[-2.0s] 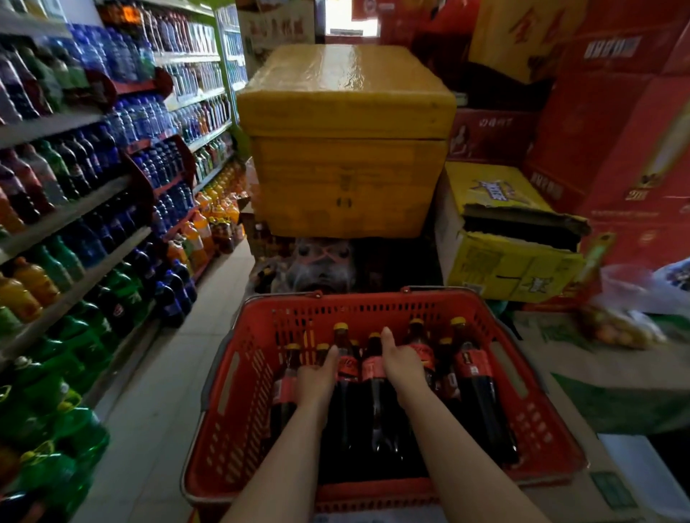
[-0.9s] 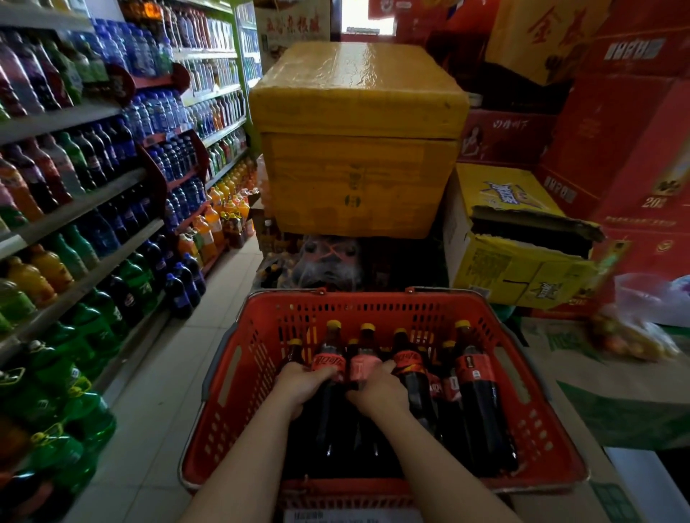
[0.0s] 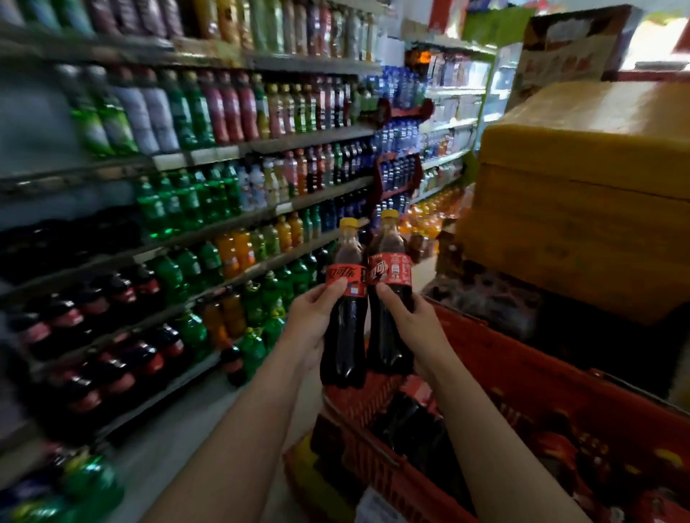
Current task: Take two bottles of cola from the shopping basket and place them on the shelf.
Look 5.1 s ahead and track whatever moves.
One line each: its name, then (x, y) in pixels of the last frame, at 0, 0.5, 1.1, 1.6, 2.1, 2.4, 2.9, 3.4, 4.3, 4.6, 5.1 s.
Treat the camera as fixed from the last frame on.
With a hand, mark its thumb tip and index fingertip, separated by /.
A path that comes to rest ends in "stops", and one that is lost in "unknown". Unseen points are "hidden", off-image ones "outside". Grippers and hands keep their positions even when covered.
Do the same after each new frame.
cola bottle with yellow cap: (345, 307) (58, 424) (21, 355) (1, 284) outside outside outside outside outside stops
cola bottle with yellow cap: (390, 297) (126, 377) (70, 321) (43, 264) (11, 200) outside outside outside outside stops
left hand: (346, 282)/(352, 290) (35, 400)/(56, 398) (3, 329)/(19, 329) outside/(5, 267) outside outside outside outside outside stops
right hand: (378, 285)/(375, 290) (87, 389)/(100, 383) (39, 323)/(54, 322) (21, 264)/(35, 267) outside/(1, 202) outside outside outside outside outside outside

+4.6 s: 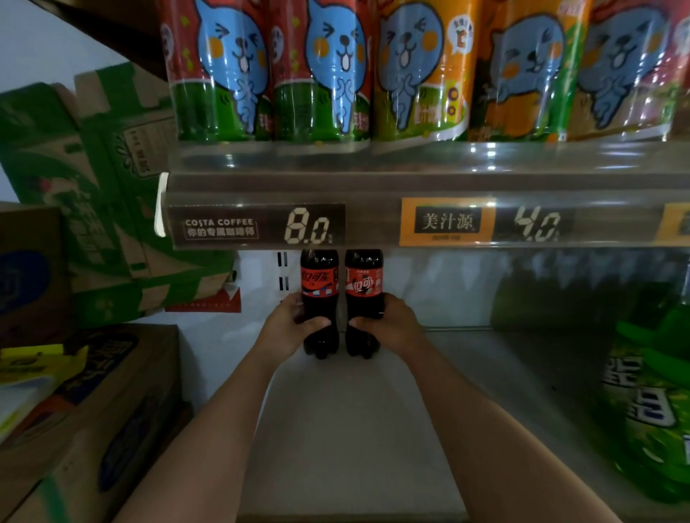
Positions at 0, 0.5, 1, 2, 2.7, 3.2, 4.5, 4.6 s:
left hand: (328, 321)/(313, 298) (328, 321)/(312, 298) (330, 319)/(312, 295) (356, 344)/(370, 354) unknown
right hand: (354, 320)/(366, 299) (355, 316)/(372, 295) (353, 318)/(373, 297) (518, 368)/(484, 385) unknown

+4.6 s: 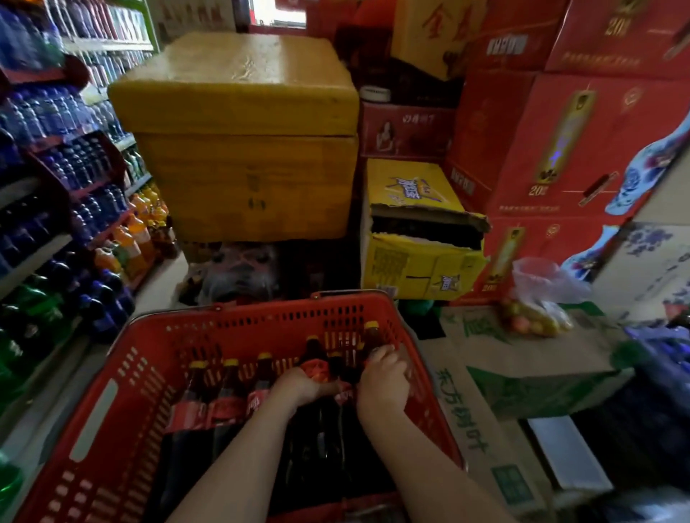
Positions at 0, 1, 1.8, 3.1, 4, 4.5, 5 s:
cola bottle with yellow cap: (315, 401) (289, 357) hidden hidden hidden hidden hidden
cola bottle with yellow cap: (376, 393) (330, 351) outside hidden hidden hidden hidden
left hand: (354, 383)/(318, 378) (312, 348)/(288, 335) unknown
right hand: (374, 369)/(392, 342) (319, 345)/(317, 336) unknown

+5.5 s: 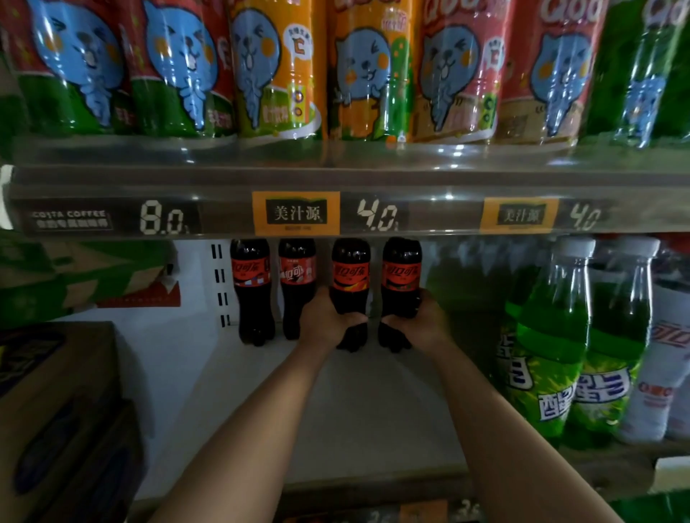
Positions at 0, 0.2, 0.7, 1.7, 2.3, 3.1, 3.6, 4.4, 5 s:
cola bottle with yellow cap: (400, 288) (399, 283) (397, 279) stops
left hand: (365, 316)/(336, 296) (365, 309)/(335, 291) (364, 306)/(334, 287) (328, 303)/(326, 311) outside unknown
right hand: (388, 319)/(405, 294) (388, 314)/(408, 291) (387, 309)/(406, 288) (382, 311)/(380, 311) outside unknown

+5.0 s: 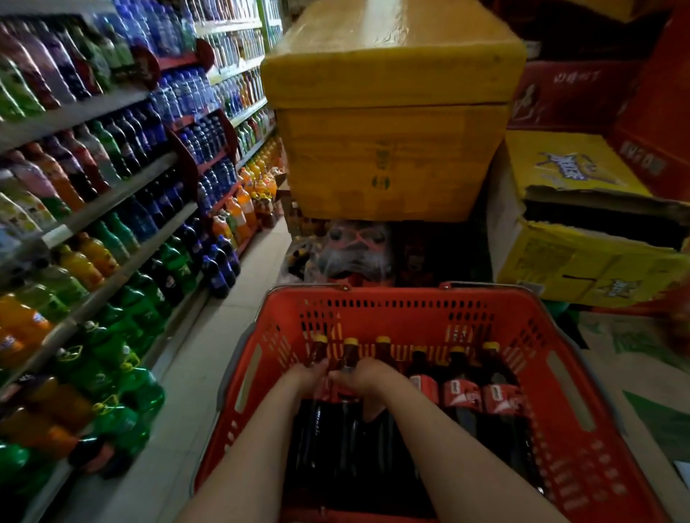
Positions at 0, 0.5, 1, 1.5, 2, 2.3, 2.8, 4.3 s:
cola bottle with yellow cap: (310, 415) (300, 401) (306, 377) (319, 336) (316, 317) (157, 410) hidden hidden
cola bottle with yellow cap: (346, 418) (336, 406) (346, 388) (372, 331) (360, 291) (231, 341) hidden hidden
left hand: (325, 367)/(322, 380) (322, 368)/(308, 384) (319, 330)/(328, 350) (335, 324)/(341, 311) (313, 303)/(314, 290) (162, 382)/(166, 360) unknown
right hand: (328, 372)/(360, 384) (314, 426)/(339, 402) (334, 403)/(332, 392) (353, 337)/(369, 313) (364, 284)/(344, 278) (245, 339)/(213, 330) unknown

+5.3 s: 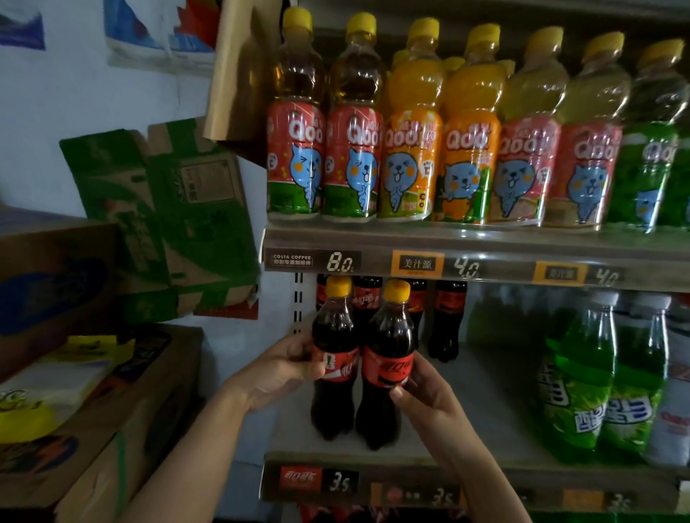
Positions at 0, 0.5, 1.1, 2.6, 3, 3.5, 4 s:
cola bottle with yellow cap: (334, 361) (333, 359) (326, 346) (327, 319) stops
cola bottle with yellow cap: (386, 368) (381, 362) (380, 351) (372, 320) stops
left hand: (335, 377)/(343, 342) (359, 399)/(340, 337) (339, 379)/(323, 338) (336, 349)/(317, 317) (313, 319)/(304, 310) (316, 440)/(328, 447) outside
right hand: (389, 392)/(386, 350) (369, 391)/(382, 345) (364, 385)/(384, 350) (354, 348)/(379, 319) (383, 330)/(397, 327) (431, 459)/(419, 473) unknown

